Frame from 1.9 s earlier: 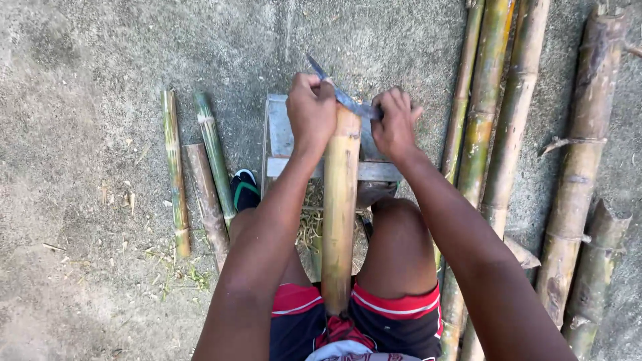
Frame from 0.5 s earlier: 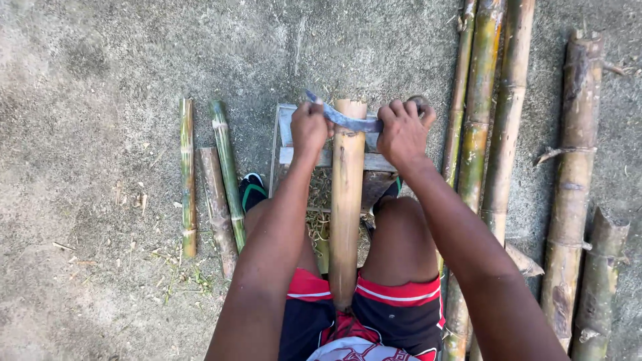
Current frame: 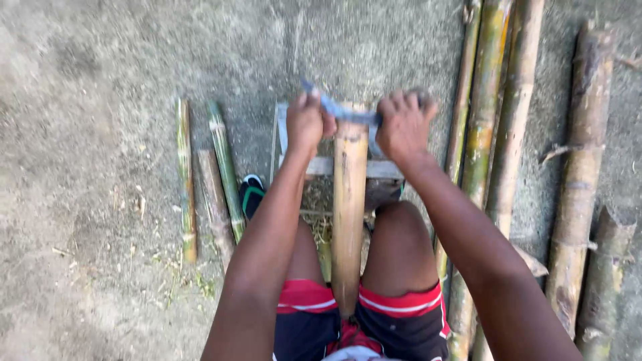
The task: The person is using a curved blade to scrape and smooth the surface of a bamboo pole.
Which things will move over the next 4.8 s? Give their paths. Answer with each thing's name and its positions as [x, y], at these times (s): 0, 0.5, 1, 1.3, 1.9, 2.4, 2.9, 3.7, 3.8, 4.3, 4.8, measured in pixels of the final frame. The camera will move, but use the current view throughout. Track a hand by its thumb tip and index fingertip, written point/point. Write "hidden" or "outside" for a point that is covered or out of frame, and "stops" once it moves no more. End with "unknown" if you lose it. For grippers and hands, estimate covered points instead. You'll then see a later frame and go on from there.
curved metal blade: [354, 117] [357, 114] [356, 108] [354, 123] [356, 113] [356, 119] [356, 108] [358, 115] [358, 111] [357, 97] [364, 107]
left hand: [315, 80]/[326, 99] [311, 89]/[325, 106] [321, 77]/[329, 95] [317, 82]/[325, 94] [320, 80]/[327, 99] [329, 82]/[336, 98] [336, 70]/[332, 87] [339, 82]/[343, 100] [339, 83]/[334, 95] [333, 72]/[335, 90] [353, 107]/[348, 105]
right hand: [388, 115]/[383, 110] [393, 112]/[385, 104] [385, 121]/[382, 108] [386, 131]/[377, 118] [382, 119]/[377, 111] [381, 131]/[374, 121] [376, 124]/[371, 119] [377, 129]/[371, 127] [373, 127]/[372, 119] [375, 119]/[372, 104] [374, 108]/[379, 127]

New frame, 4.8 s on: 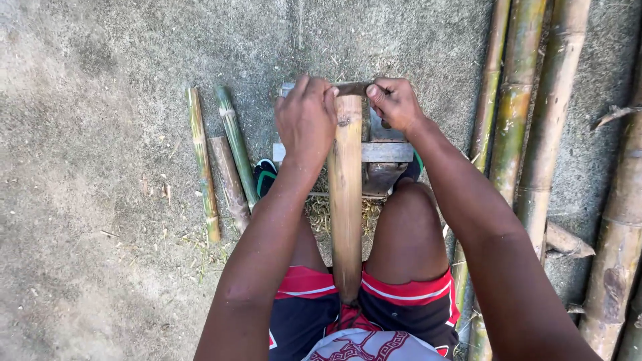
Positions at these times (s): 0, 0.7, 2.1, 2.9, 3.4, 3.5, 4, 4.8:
curved metal blade: [352, 88] [356, 76] [348, 134] [347, 113] [351, 126] [351, 143] [375, 90] [347, 127]
pale scraped bamboo pole: [346, 198] [346, 200] [335, 206] [335, 206] [335, 206] [335, 206] [344, 201] [349, 196]
left hand: [334, 91]/[329, 89] [367, 212]/[337, 194] [309, 136]/[310, 135] [310, 114]/[311, 113] [314, 139]/[314, 140] [314, 157]/[318, 157] [361, 231]/[355, 204] [312, 131]/[310, 128]
right hand: [366, 87]/[376, 107] [377, 89]/[382, 101] [366, 136]/[381, 156] [368, 118]/[376, 122] [369, 128]/[383, 131] [370, 148]/[384, 153] [401, 115]/[395, 126] [367, 135]/[383, 138]

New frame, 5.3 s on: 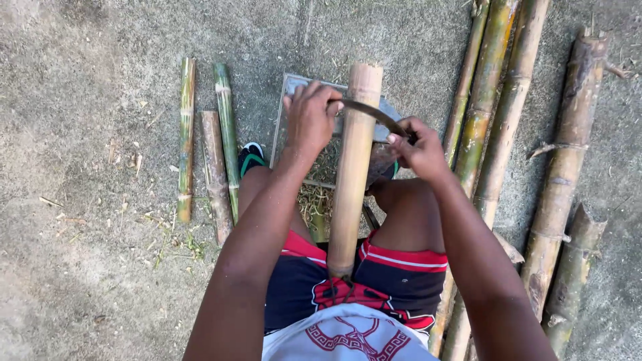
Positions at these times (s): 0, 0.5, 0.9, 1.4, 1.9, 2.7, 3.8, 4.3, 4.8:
curved metal blade: [376, 113] [372, 91] [369, 76] [370, 76] [370, 70] [371, 73] [392, 29] [359, 80] [384, 79]
left hand: [342, 106]/[338, 100] [337, 75]/[335, 62] [335, 51]/[340, 65] [338, 45]/[340, 57] [337, 39]/[342, 53] [333, 45]/[339, 59] [369, 143]/[331, 117] [368, 181]/[331, 154] [368, 184]/[331, 158]
right hand: [390, 138]/[394, 135] [401, 93]/[396, 90] [397, 75]/[396, 69] [397, 80]/[394, 71] [398, 75]/[397, 67] [401, 73]/[399, 65] [411, 52]/[416, 44] [394, 84]/[389, 72] [420, 79]/[415, 71]

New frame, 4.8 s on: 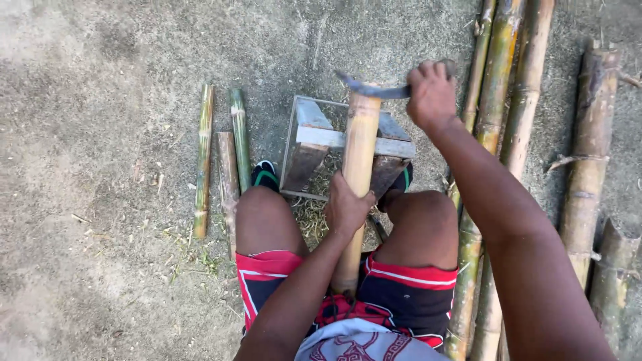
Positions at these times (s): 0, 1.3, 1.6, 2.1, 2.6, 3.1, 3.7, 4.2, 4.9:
curved metal blade: [384, 93] [382, 93] [419, 59] [430, 99] [376, 106] [369, 92] [371, 79] [372, 96] [373, 86]
left hand: [371, 195]/[334, 171] [372, 193]/[337, 169] [369, 189]/[336, 165] [352, 195]/[368, 197] [350, 116]/[342, 122] [335, 71]/[337, 85] [337, 55]/[343, 67] [340, 73]/[343, 85] [339, 71]/[344, 82]
right hand: [419, 92]/[414, 84] [412, 95]/[408, 92] [442, 81]/[440, 70] [417, 99]/[427, 95] [406, 108]/[404, 100] [398, 86]/[396, 82] [400, 84]/[396, 75] [401, 96]/[397, 90] [403, 76]/[400, 74]

